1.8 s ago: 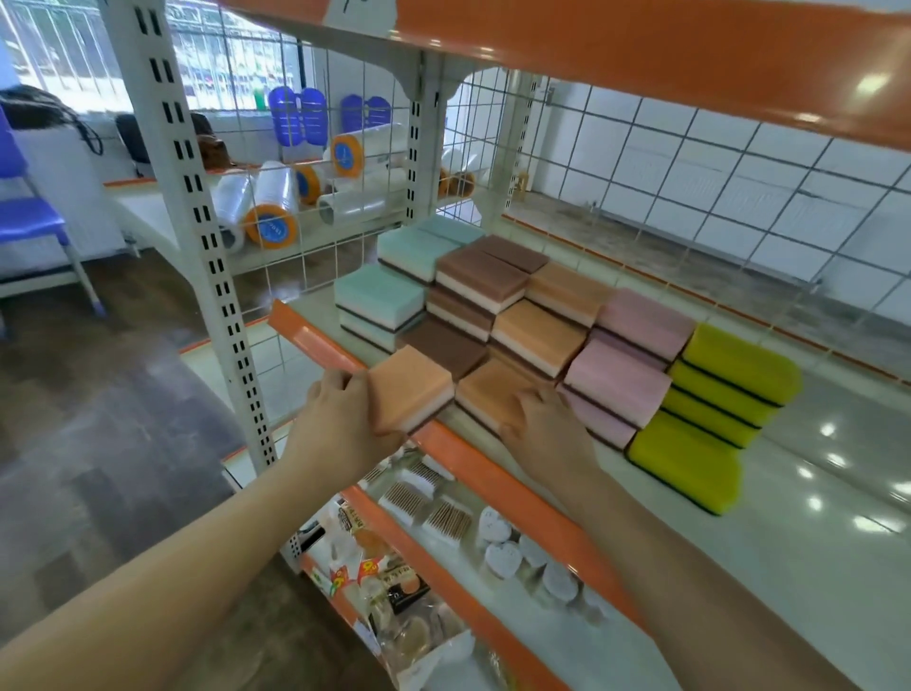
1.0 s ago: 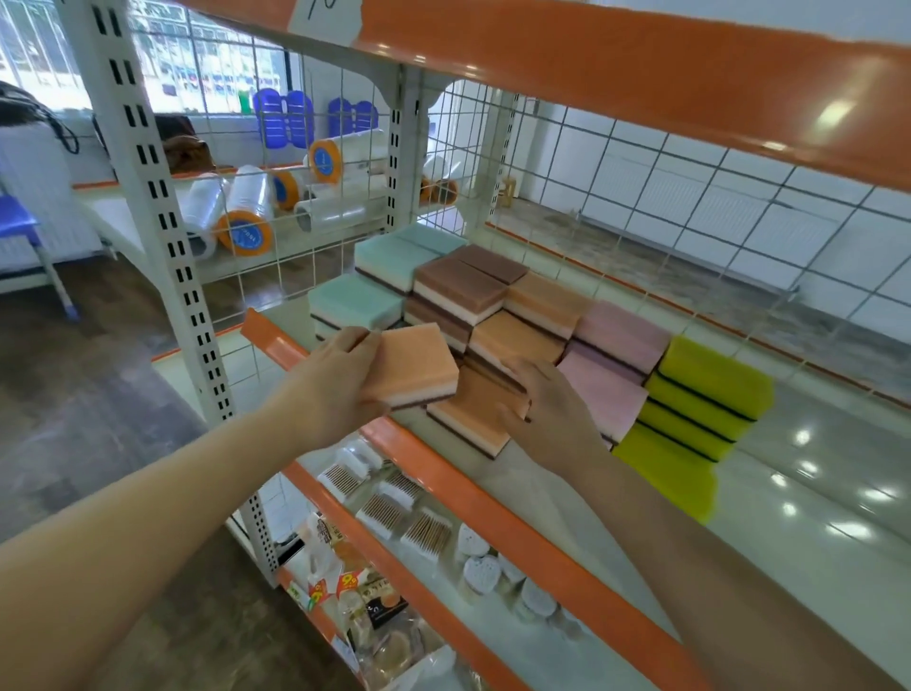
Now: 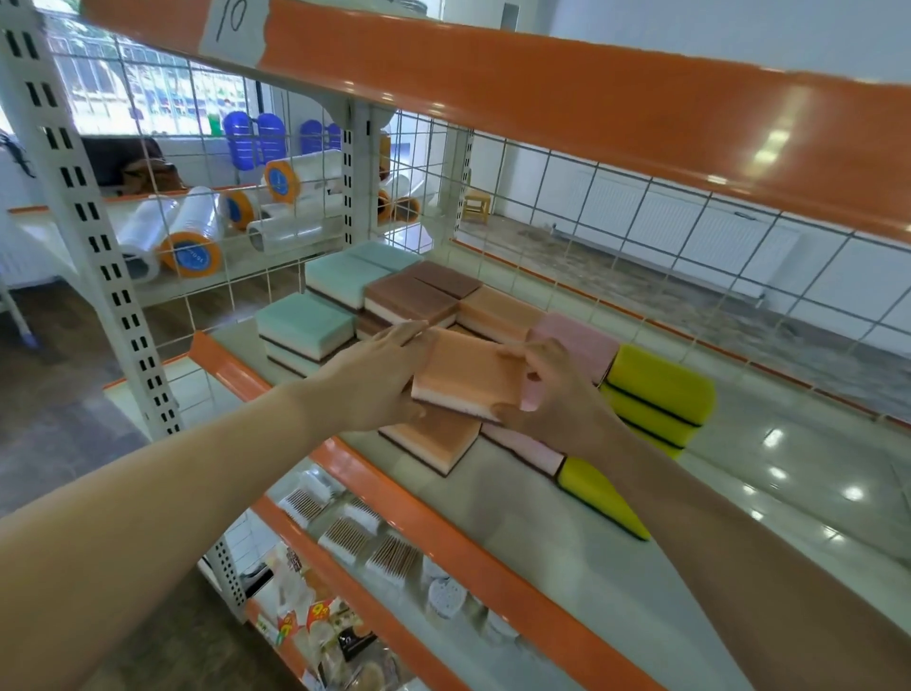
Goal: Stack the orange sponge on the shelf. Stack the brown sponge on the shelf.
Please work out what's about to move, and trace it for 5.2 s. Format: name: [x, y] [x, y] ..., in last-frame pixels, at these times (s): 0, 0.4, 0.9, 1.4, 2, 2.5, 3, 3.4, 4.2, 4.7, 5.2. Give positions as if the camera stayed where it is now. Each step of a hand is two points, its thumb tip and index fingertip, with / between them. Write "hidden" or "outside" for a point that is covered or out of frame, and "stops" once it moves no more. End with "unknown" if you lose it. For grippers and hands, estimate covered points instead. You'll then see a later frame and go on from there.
orange sponge: [470, 375] [502, 342] [482, 335] [473, 333] [473, 334] [473, 337] [473, 337] [473, 337] hidden hidden hidden
left hand: [428, 407]/[437, 325] [417, 372]/[418, 297] [427, 363]/[426, 294] [425, 358]/[425, 299] [415, 357]/[415, 299] [398, 400]/[412, 361] [439, 485]/[459, 455] [554, 577]/[571, 549] outside outside outside
right hand: [489, 408]/[495, 344] [509, 371]/[530, 324] [488, 357]/[510, 321] [480, 356]/[501, 319] [481, 358]/[496, 322] [504, 389]/[516, 358] [554, 507]/[568, 471] [689, 643]/[701, 588] outside outside unknown

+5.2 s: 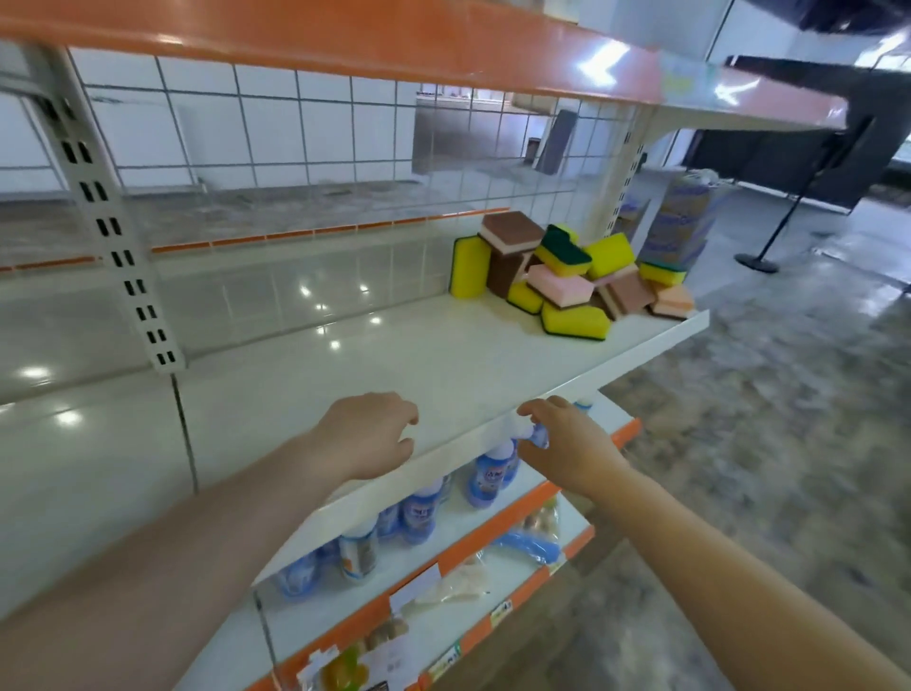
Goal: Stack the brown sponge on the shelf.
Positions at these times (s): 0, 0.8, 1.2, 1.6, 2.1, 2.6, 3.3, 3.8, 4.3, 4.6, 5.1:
brown sponge: [511, 231] [511, 231] [511, 231] [511, 231] [511, 231] [516, 232] [516, 232] [518, 234] [499, 269] [470, 297] [373, 355]
brown sponge: [625, 293] [625, 293] [625, 293] [625, 293] [625, 293] [616, 300] [613, 298] [614, 297] [600, 307] [579, 319] [489, 351]
left hand: [417, 426]/[423, 403] [493, 356]/[498, 337] [537, 332]/[530, 316] [544, 307]/[531, 289] [534, 266]/[512, 225] [534, 247]/[503, 207] [531, 247]/[504, 220] [527, 251]/[503, 210] [511, 292]/[480, 246] [488, 320]/[451, 274] [399, 379]/[339, 335]
right hand: [516, 434]/[515, 400] [575, 372]/[578, 345] [612, 346]/[610, 322] [623, 321]/[621, 295] [620, 311]/[610, 279] [614, 311]/[597, 273] [609, 310]/[596, 271] [604, 310]/[599, 269] [585, 322]/[584, 278] [561, 336]/[554, 291] [465, 370]/[451, 320]

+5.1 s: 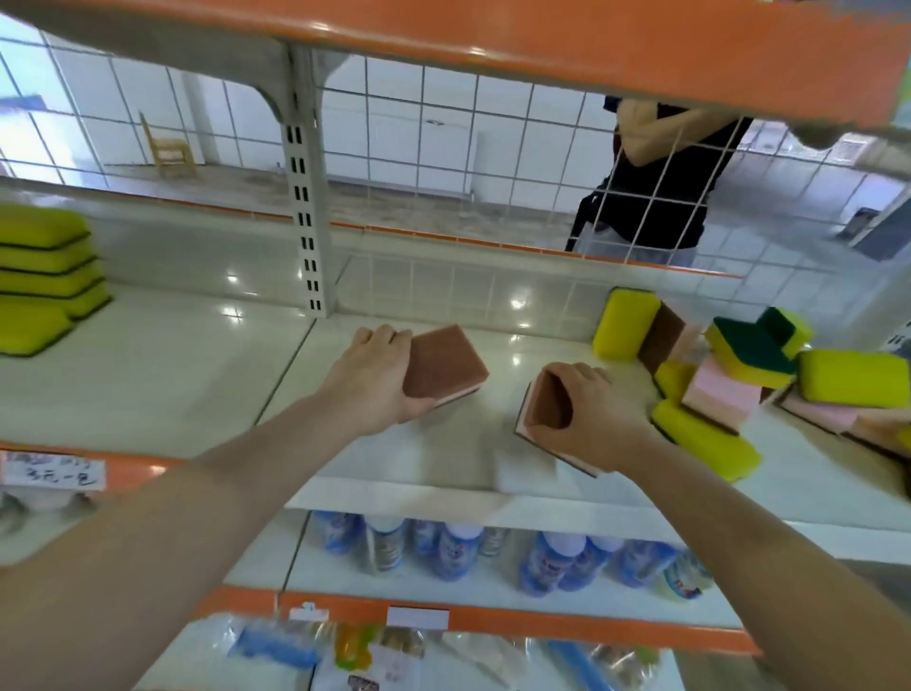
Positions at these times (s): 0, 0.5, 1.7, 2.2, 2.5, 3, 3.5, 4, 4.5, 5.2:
brown sponge: [440, 365] [259, 376] outside outside outside outside outside outside outside outside
brown sponge: [555, 416] [365, 419] [6, 364] outside outside outside outside stops
left hand: [441, 398]/[412, 333] [251, 412]/[217, 356] outside outside outside outside outside outside outside outside
right hand: [522, 425]/[540, 365] [335, 433]/[363, 362] outside/[16, 333] outside outside outside outside outside outside outside

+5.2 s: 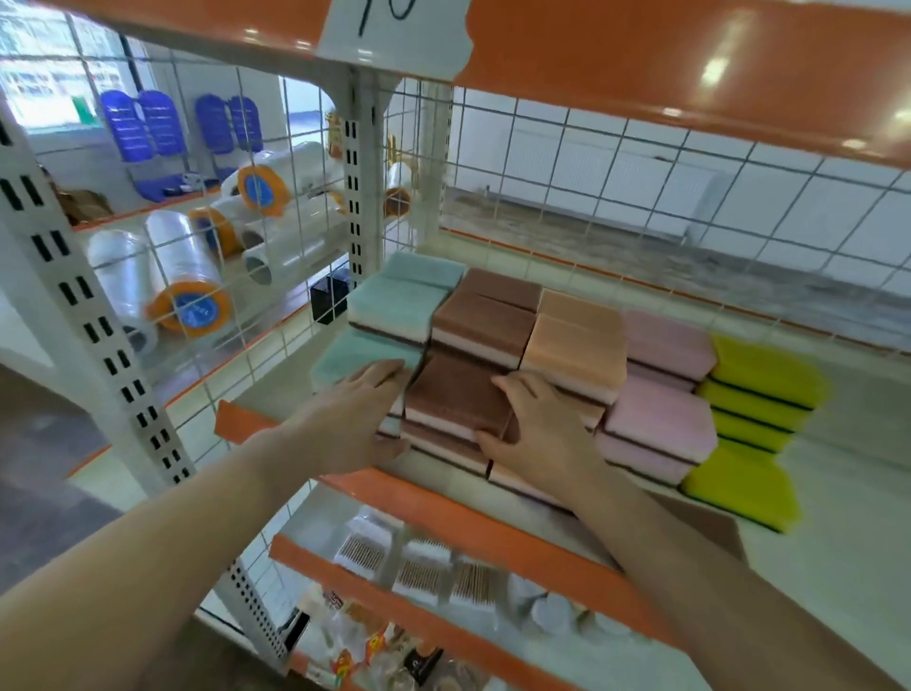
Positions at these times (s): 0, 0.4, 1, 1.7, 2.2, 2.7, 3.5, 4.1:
brown sponge: [700, 530] [700, 530] [700, 530] [660, 538] [683, 545] [689, 533] [532, 403] [465, 364]
left hand: [409, 438]/[413, 357] [405, 435]/[413, 359] [430, 424]/[433, 350] [543, 457]/[560, 412] unknown
right hand: [469, 429]/[488, 369] [465, 423]/[481, 367] [471, 440]/[488, 378] [605, 508]/[623, 443] [663, 575]/[677, 484] [691, 570]/[686, 478] [530, 432]/[547, 360] [461, 389]/[484, 328]

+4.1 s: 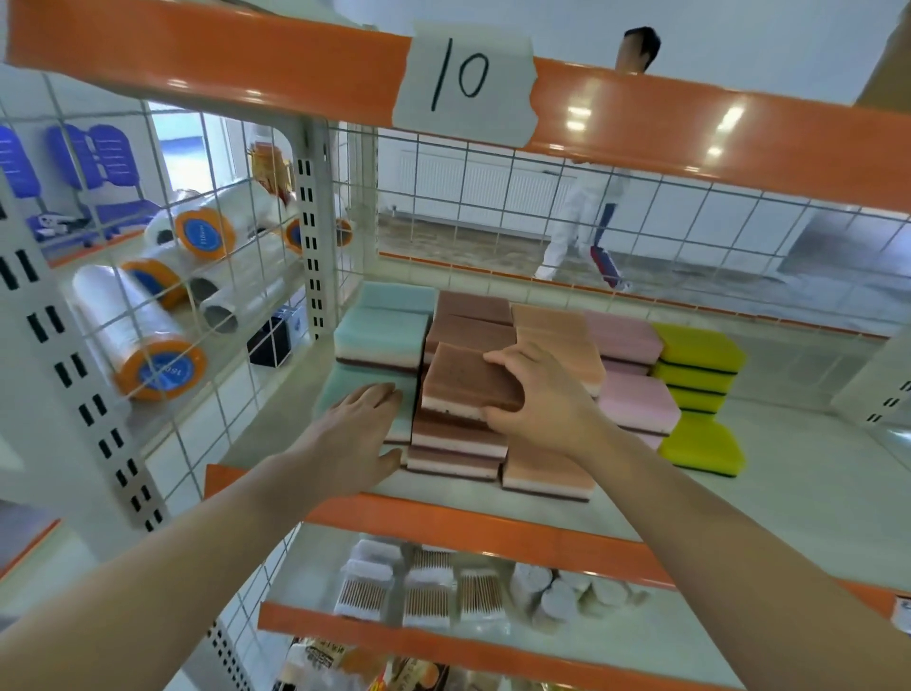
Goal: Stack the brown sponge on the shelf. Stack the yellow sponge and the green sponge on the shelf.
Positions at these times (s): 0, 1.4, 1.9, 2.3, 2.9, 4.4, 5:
left hand: [411, 444]/[407, 377] [407, 444]/[404, 383] [462, 514]/[466, 459] [583, 617]/[582, 567] [766, 642]/[758, 603] outside outside
right hand: [475, 406]/[480, 346] [505, 426]/[506, 367] [593, 500]/[586, 441] [708, 584]/[692, 527] [910, 674]/[882, 619] outside outside

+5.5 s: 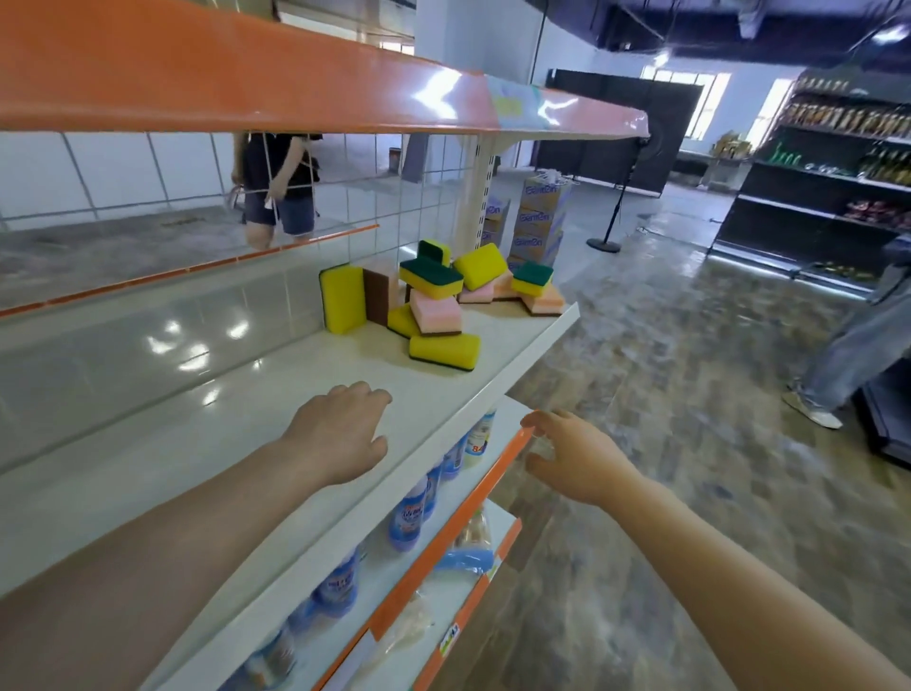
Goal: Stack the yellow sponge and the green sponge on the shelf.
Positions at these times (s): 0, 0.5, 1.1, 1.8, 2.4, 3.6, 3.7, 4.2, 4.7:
green-topped yellow sponge: [431, 276] [431, 276] [431, 276] [437, 275] [428, 279] [437, 272] [436, 275] [425, 309] [390, 372]
yellow sponge: [480, 265] [480, 265] [480, 265] [482, 263] [474, 270] [478, 277] [479, 278] [475, 299] [445, 334]
left hand: [390, 424]/[391, 387] [421, 364]/[410, 343] [463, 309]/[434, 286] [467, 286]/[431, 256] [461, 285]/[418, 252] [475, 286]/[427, 241] [474, 289]/[426, 243] [465, 326]/[407, 265] [439, 391]/[370, 326]
right hand: [522, 449]/[518, 407] [509, 384]/[506, 354] [520, 315]/[514, 289] [494, 287]/[486, 250] [474, 286]/[464, 243] [477, 290]/[472, 248] [477, 291]/[473, 249] [473, 312]/[470, 266] [442, 350]/[439, 298]

